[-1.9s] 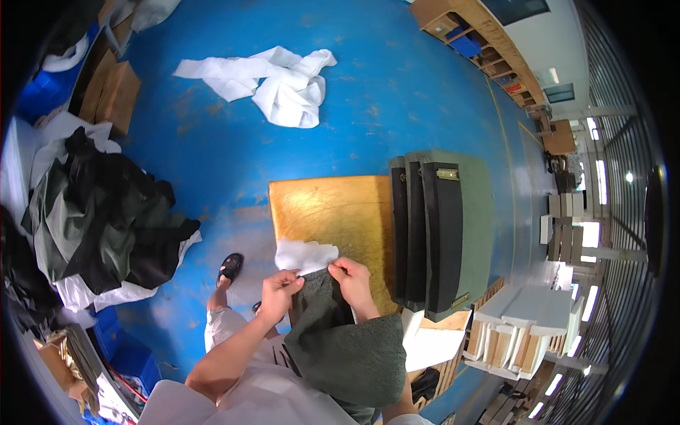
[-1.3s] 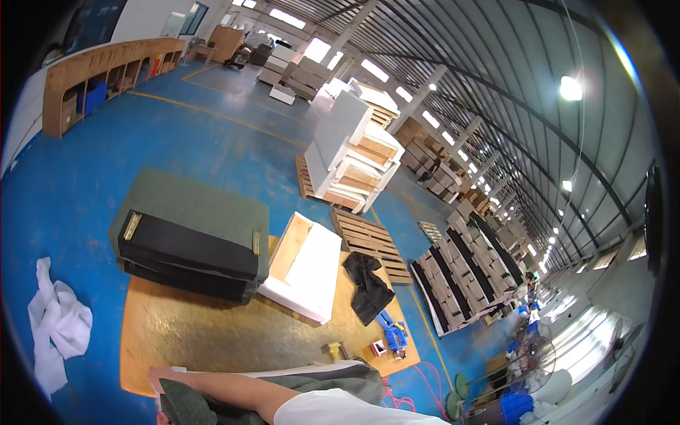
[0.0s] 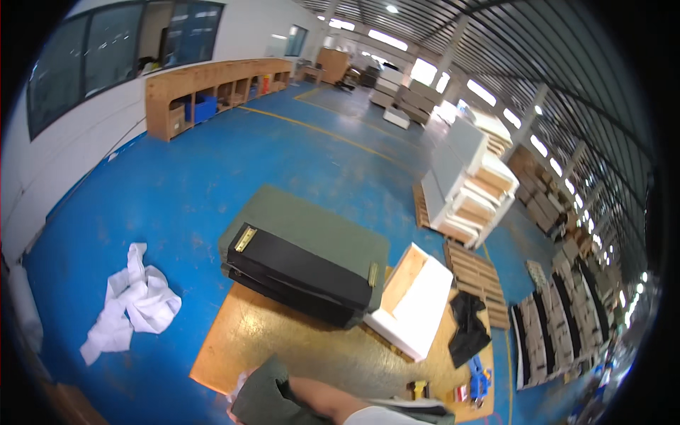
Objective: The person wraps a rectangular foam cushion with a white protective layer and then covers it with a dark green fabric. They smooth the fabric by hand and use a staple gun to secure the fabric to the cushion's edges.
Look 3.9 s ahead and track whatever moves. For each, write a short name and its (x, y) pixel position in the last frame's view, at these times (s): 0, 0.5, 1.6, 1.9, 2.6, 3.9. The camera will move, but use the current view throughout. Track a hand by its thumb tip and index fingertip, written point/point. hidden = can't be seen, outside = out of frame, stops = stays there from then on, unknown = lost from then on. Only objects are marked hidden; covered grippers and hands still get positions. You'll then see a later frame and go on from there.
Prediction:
dark green fabric cover: (271, 402) (358, 423) (398, 413) (385, 416) (358, 424) (352, 405)
white-wrapped foam cushion panel: (409, 405) (409, 405) (409, 405) (409, 405) (409, 405) (354, 405)
left hand: (236, 390)/(239, 386) (216, 372)/(221, 373) (426, 390)/(408, 394) (415, 393)/(399, 395) (412, 395)/(392, 396) (265, 374)/(246, 374)
right hand: (246, 382)/(247, 379) outside outside/(405, 420) (405, 423)/(400, 421) (387, 423)/(376, 424) (443, 399)/(432, 395)

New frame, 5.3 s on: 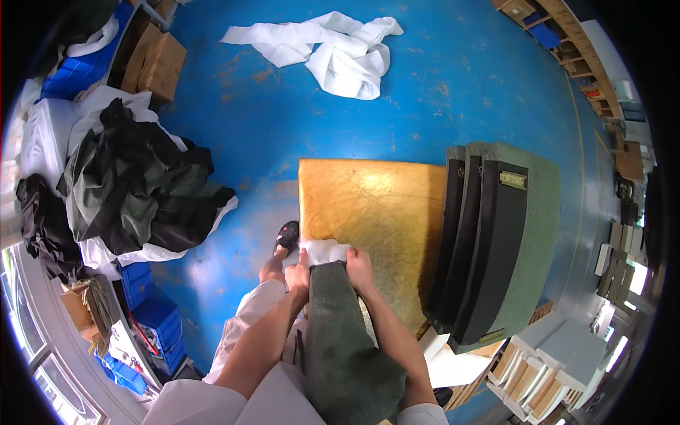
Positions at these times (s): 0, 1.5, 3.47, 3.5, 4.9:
dark green fabric cover: (345, 356) (333, 347) (341, 371) (341, 373) (305, 360)
white-wrapped foam cushion panel: (338, 324) (338, 324) (338, 324) (338, 324) (290, 318)
left hand: (305, 247)/(301, 264) (297, 247)/(297, 251) (358, 378)/(353, 370) (357, 378)/(353, 370) (341, 364)/(337, 352)
right hand: (349, 249)/(348, 256) (341, 246)/(342, 255) (326, 369)/(327, 362) (326, 372)/(327, 365) (315, 355)/(312, 349)

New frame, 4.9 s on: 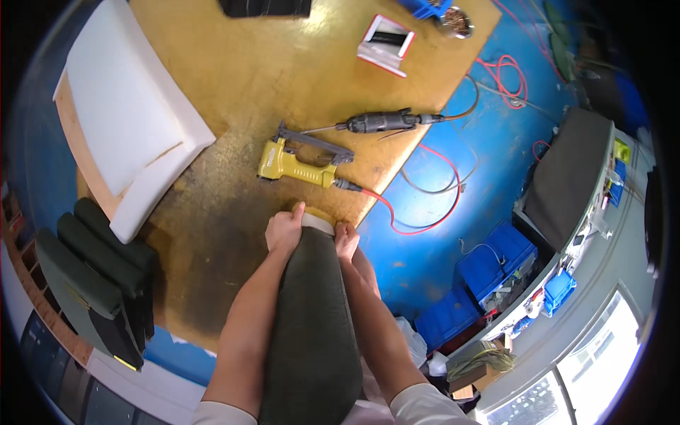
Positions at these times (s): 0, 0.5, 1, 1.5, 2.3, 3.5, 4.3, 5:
dark green fabric cover: (312, 335) (325, 338) (321, 336) (315, 347) (307, 394) (249, 412) (253, 356) (277, 344)
white-wrapped foam cushion panel: (312, 319) (319, 322) (318, 325) (309, 324) (289, 353) (246, 420) (247, 372) (269, 353)
left hand: (303, 203)/(297, 222) (323, 230)/(306, 246) (313, 210)/(305, 230) (321, 289)/(319, 269) (346, 380)/(336, 361) (253, 407)/(247, 399) (262, 335)/(269, 318) (270, 325)/(282, 315)
right hand: (340, 219)/(337, 226) (351, 243)/(341, 237) (355, 229)/(346, 223) (368, 273)/(356, 259) (380, 354)/(358, 317) (225, 391)/(231, 381) (239, 333)/(240, 324) (241, 314)/(244, 308)

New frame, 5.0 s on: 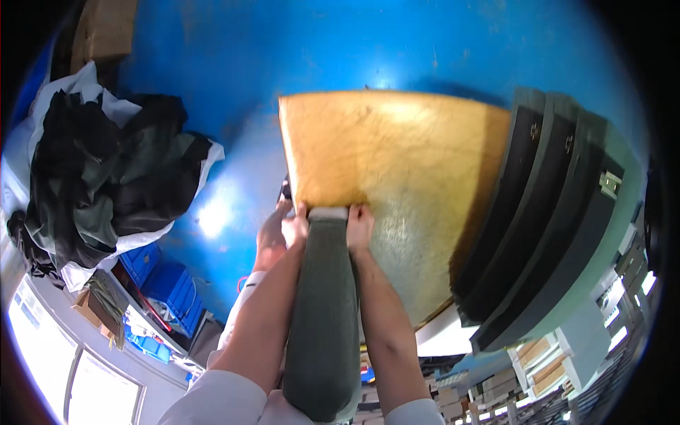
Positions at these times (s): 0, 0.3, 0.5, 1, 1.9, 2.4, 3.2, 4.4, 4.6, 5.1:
dark green fabric cover: (324, 324) (341, 325) (341, 378) (346, 383) (339, 388) (326, 348) (310, 332) (342, 380) (320, 302) (328, 355)
white-wrapped foam cushion panel: (324, 319) (341, 325) (341, 378) (346, 383) (339, 388) (326, 348) (310, 332) (342, 380) (320, 302) (328, 355)
left hand: (301, 200)/(292, 205) (308, 213)/(306, 218) (323, 359)/(336, 327) (319, 349)/(353, 321) (334, 308)/(336, 309) (330, 268)/(334, 261) (335, 207)/(321, 217) (296, 315)/(307, 286) (294, 264)/(293, 220) (332, 224)/(309, 162)
right hand: (353, 204)/(352, 212) (356, 219)/(356, 219) (383, 354)/(362, 324) (374, 301)/(348, 279) (348, 305)/(341, 295) (341, 245)/(335, 232) (333, 219)/(332, 225) (336, 397)/(358, 397) (353, 402)/(362, 401) (349, 404)/(349, 402)

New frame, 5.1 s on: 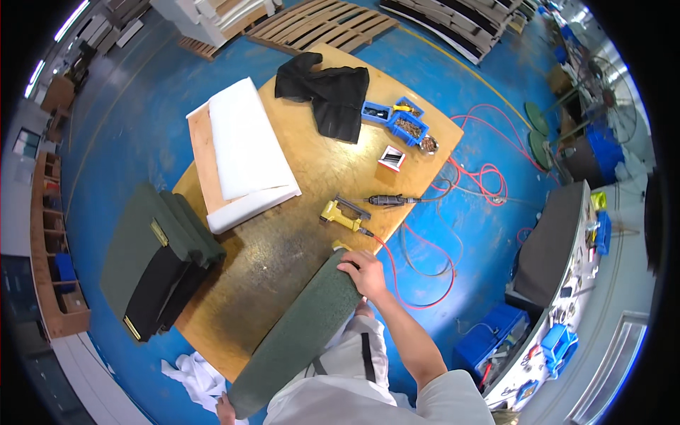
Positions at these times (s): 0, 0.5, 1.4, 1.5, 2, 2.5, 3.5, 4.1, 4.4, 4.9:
dark green fabric cover: (297, 335) (300, 346) (318, 354) (322, 352) (326, 360) (323, 367) (322, 367) (317, 364) (320, 362) (318, 349)
white-wrapped foam cushion panel: (297, 335) (300, 346) (318, 354) (322, 352) (326, 360) (323, 367) (322, 367) (317, 364) (320, 362) (318, 349)
left hand: (222, 392)/(222, 397) (261, 334)/(258, 334) (349, 280)/(338, 292) (350, 279)/(338, 290) (353, 285)/(341, 294) (351, 300)/(342, 309) (366, 304)/(353, 312) (363, 305)/(348, 312) (363, 315)/(351, 318) (345, 386)/(366, 367)
right hand: (341, 267)/(345, 261) (370, 321)/(362, 318) (354, 305)/(347, 311) (355, 306)/(350, 311) (356, 299)/(355, 302) (358, 300)/(355, 305) (359, 308)/(355, 313) (350, 313)/(345, 315) (352, 321)/(347, 323) (360, 332)/(360, 327)

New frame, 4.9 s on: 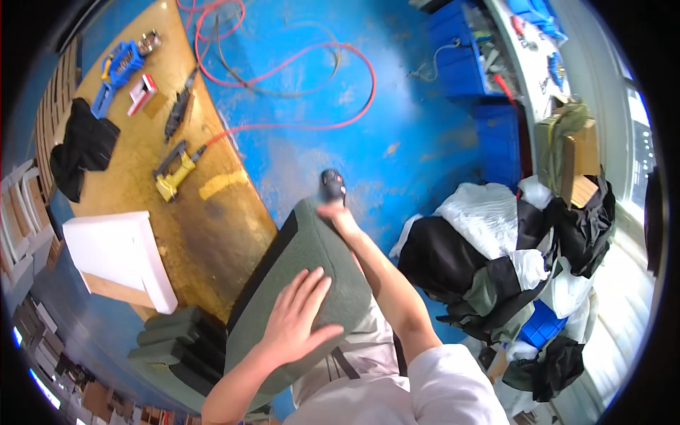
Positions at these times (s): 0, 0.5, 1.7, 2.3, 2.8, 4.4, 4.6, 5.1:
dark green fabric cover: (292, 303) (276, 323) (226, 360) (223, 356) (243, 349) (278, 321) (305, 310) (286, 303)
white-wrapped foam cushion panel: (292, 303) (276, 323) (226, 360) (223, 356) (243, 349) (278, 321) (305, 310) (286, 303)
left hand: (340, 328)/(332, 281) (334, 242)/(326, 247) (229, 343)/(200, 334) (253, 402)/(262, 399) (306, 391)/(316, 388) (354, 372)/(342, 362) (366, 327)/(354, 317) (344, 283)/(335, 271)
right hand: (326, 213)/(322, 208) (353, 261)/(339, 243) (215, 253)/(205, 224) (146, 242)/(145, 230) (121, 242)/(121, 232) (129, 275)/(127, 265) (271, 312)/(274, 306) (322, 299)/(317, 291)

